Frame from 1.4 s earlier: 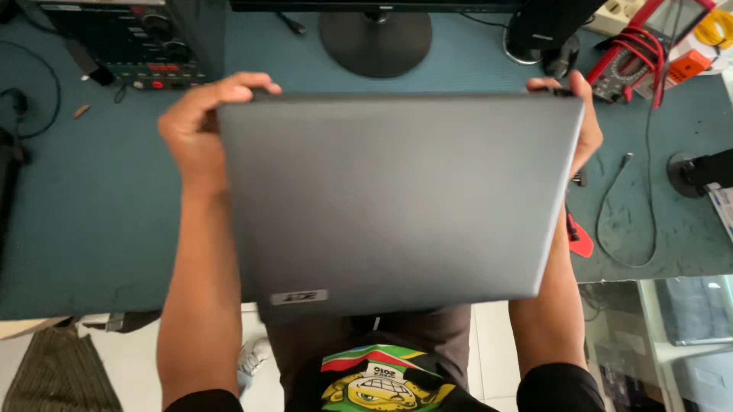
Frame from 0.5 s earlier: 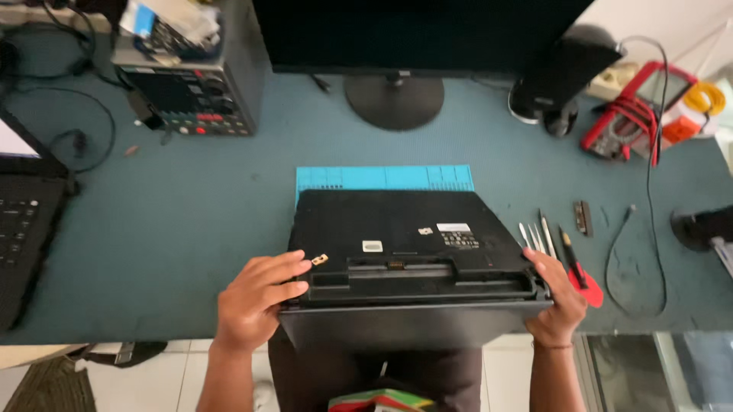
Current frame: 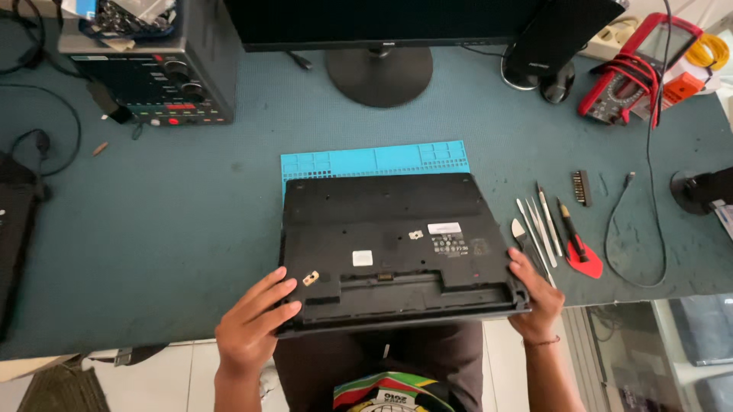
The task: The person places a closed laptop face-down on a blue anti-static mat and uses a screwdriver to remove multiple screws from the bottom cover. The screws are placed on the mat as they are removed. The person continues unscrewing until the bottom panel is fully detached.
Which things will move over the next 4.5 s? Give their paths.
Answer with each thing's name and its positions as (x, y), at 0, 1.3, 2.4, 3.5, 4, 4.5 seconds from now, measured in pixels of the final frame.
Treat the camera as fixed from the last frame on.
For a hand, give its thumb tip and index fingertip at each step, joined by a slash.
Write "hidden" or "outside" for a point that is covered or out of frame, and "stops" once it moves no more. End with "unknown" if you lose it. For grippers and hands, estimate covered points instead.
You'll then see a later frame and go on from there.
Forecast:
left hand: (281, 303)/(298, 305) (275, 330)/(287, 283) (317, 349)/(285, 308) (307, 347)/(283, 336) stops
right hand: (504, 284)/(511, 266) (505, 294)/(491, 286) (515, 299)/(491, 287) (482, 335)/(498, 306) (489, 326)/(500, 304) (484, 324)/(497, 306)

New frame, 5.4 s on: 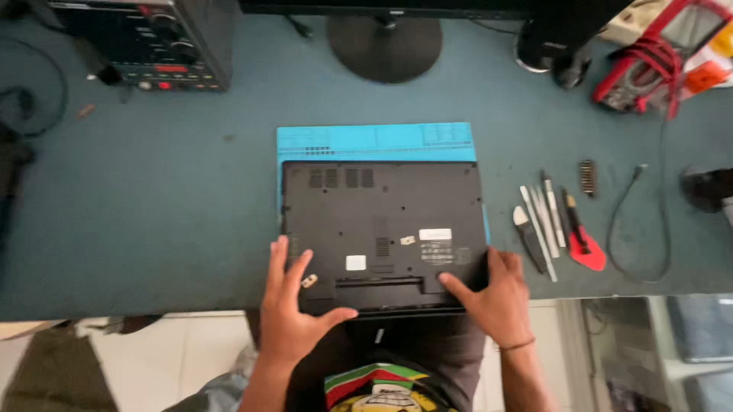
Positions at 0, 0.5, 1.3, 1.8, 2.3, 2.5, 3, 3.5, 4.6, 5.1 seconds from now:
black and red screwdriver with brass collar: (576, 222) (576, 222) (576, 222) (576, 222) (576, 222) (587, 222) (535, 256) (466, 286) (551, 299) (542, 297)
left hand: (353, 312)/(309, 253) (353, 297)/(325, 257) (404, 293)/(391, 252) (469, 315)/(473, 273) (492, 308)/(483, 268) (498, 305)/(483, 266) (501, 295)/(489, 249) (449, 289)/(447, 263) (479, 311)/(486, 295) (482, 310)/(477, 294)
right hand: (445, 279)/(489, 250) (446, 269)/(490, 238) (476, 256)/(482, 246) (526, 244)/(532, 237) (586, 232)/(593, 230) (597, 233)/(600, 231) (550, 265)/(553, 259) (483, 289)/(487, 281) (559, 297)/(572, 287) (543, 294)/(553, 278)

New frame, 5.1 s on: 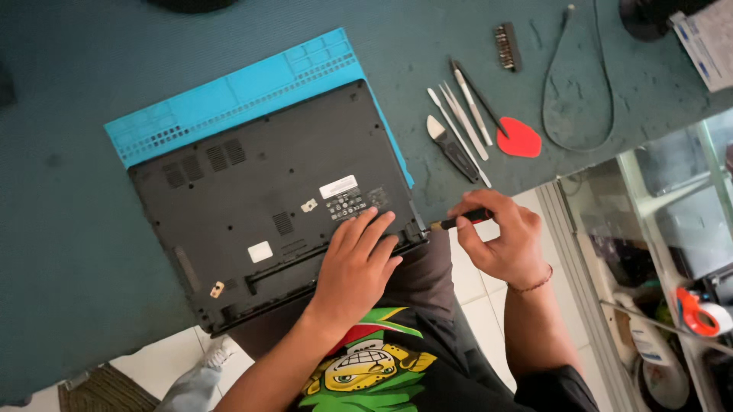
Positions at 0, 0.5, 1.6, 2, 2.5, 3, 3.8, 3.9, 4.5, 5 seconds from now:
black and red screwdriver with brass collar: (463, 219) (459, 225) (439, 235) (452, 230) (457, 228) (442, 241) (436, 235) stops
left hand: (405, 253)/(395, 237) (393, 253)/(398, 244) (385, 249)/(399, 243) (391, 248)/(403, 243) (393, 248)/(403, 241) (396, 247)/(404, 244) (401, 248)/(399, 243) stops
right hand: (461, 217)/(467, 197) (454, 214)/(458, 208) (447, 233)/(450, 244) (441, 230)/(459, 226) (452, 221)/(465, 222) (441, 243)/(459, 248) (450, 238)/(449, 239) (431, 244)/(450, 227) (442, 241)/(441, 240) (433, 246)/(441, 228)

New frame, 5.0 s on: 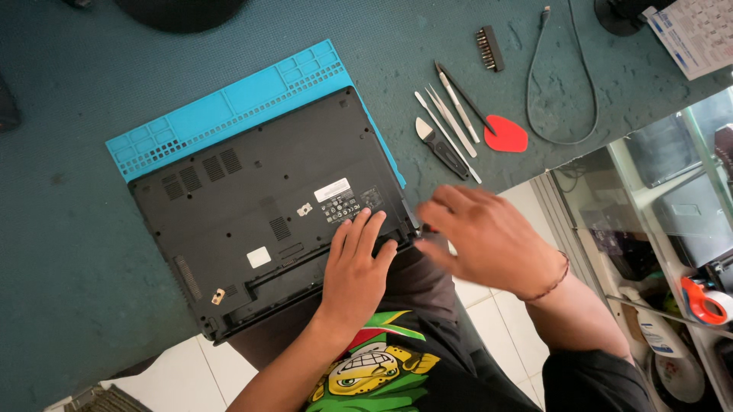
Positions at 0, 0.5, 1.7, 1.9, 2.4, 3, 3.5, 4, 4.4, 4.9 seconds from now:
black and red screwdriver with brass collar: (431, 229) hidden hidden hidden (434, 230) (462, 218) (442, 218) (400, 184) (384, 190) (408, 208)
small black screw: hidden hidden hidden hidden hidden hidden (392, 244) (330, 185) (285, 142) (236, 95)
left hand: (394, 245)/(390, 240) (395, 248)/(390, 241) (393, 241)/(387, 236) (397, 247)/(391, 241) (397, 246)/(389, 243) (397, 254)/(391, 233) (388, 252)/(388, 244) (264, 166)/(266, 180) (240, 103)/(238, 106) (320, 229)/(318, 212)
right hand: (422, 240)/(429, 223) (426, 230)/(438, 229) (431, 238)/(436, 233) (428, 230)/(441, 225) (439, 236)/(437, 229) (464, 214)/(469, 184) (446, 206)/(451, 191) (410, 171)/(414, 174) (392, 181)/(396, 185) (410, 206)/(424, 197)

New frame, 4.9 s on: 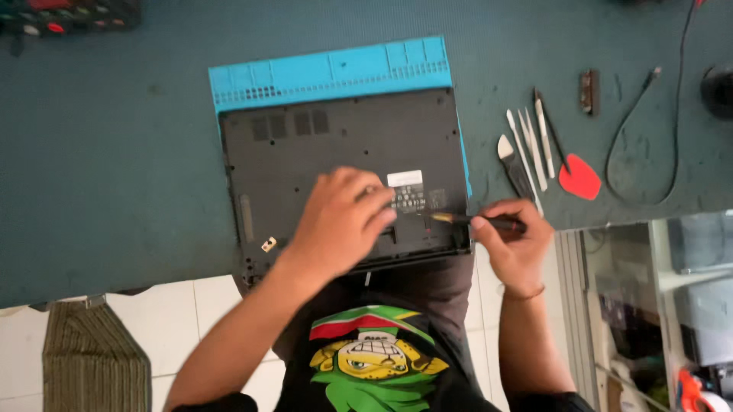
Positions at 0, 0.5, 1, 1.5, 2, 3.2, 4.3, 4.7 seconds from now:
black and red screwdriver with brass collar: (472, 220) (517, 248) (514, 235) hidden hidden hidden hidden hidden
left hand: (391, 213)/(392, 197) (436, 268)/(427, 260) (462, 243)/(455, 233) (457, 239)/(456, 227) (457, 236)/(456, 224) (467, 233)/(467, 217) stops
right hand: (476, 218)/(491, 214) (524, 238)/(538, 247) (513, 228)/(530, 232) (485, 228)/(502, 238) (491, 236)/(489, 244) (480, 235)/(481, 243) (482, 237)/(479, 242) (489, 235)/(488, 241)

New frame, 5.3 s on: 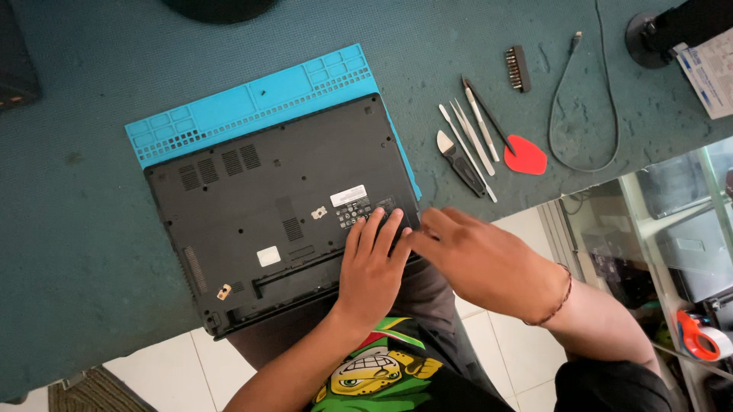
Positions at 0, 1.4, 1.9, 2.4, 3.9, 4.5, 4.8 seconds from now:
black and red screwdriver with brass collar: hidden hidden (450, 235) (439, 220) (404, 210) (359, 233) (325, 247)
small black screw: hidden hidden hidden (382, 242) (258, 110) stops
left hand: (414, 245)/(412, 231) (408, 241)/(406, 230) (409, 246)/(408, 227) (381, 246)/(382, 236) (331, 245)/(322, 216) (326, 261)/(314, 239) (310, 254)/(301, 235)
right hand: (433, 241)/(422, 248) (426, 228)/(441, 231) (453, 242)/(448, 226) (453, 206)/(452, 195) (406, 208)/(419, 198) (354, 233)/(363, 225) (323, 237)/(331, 239)

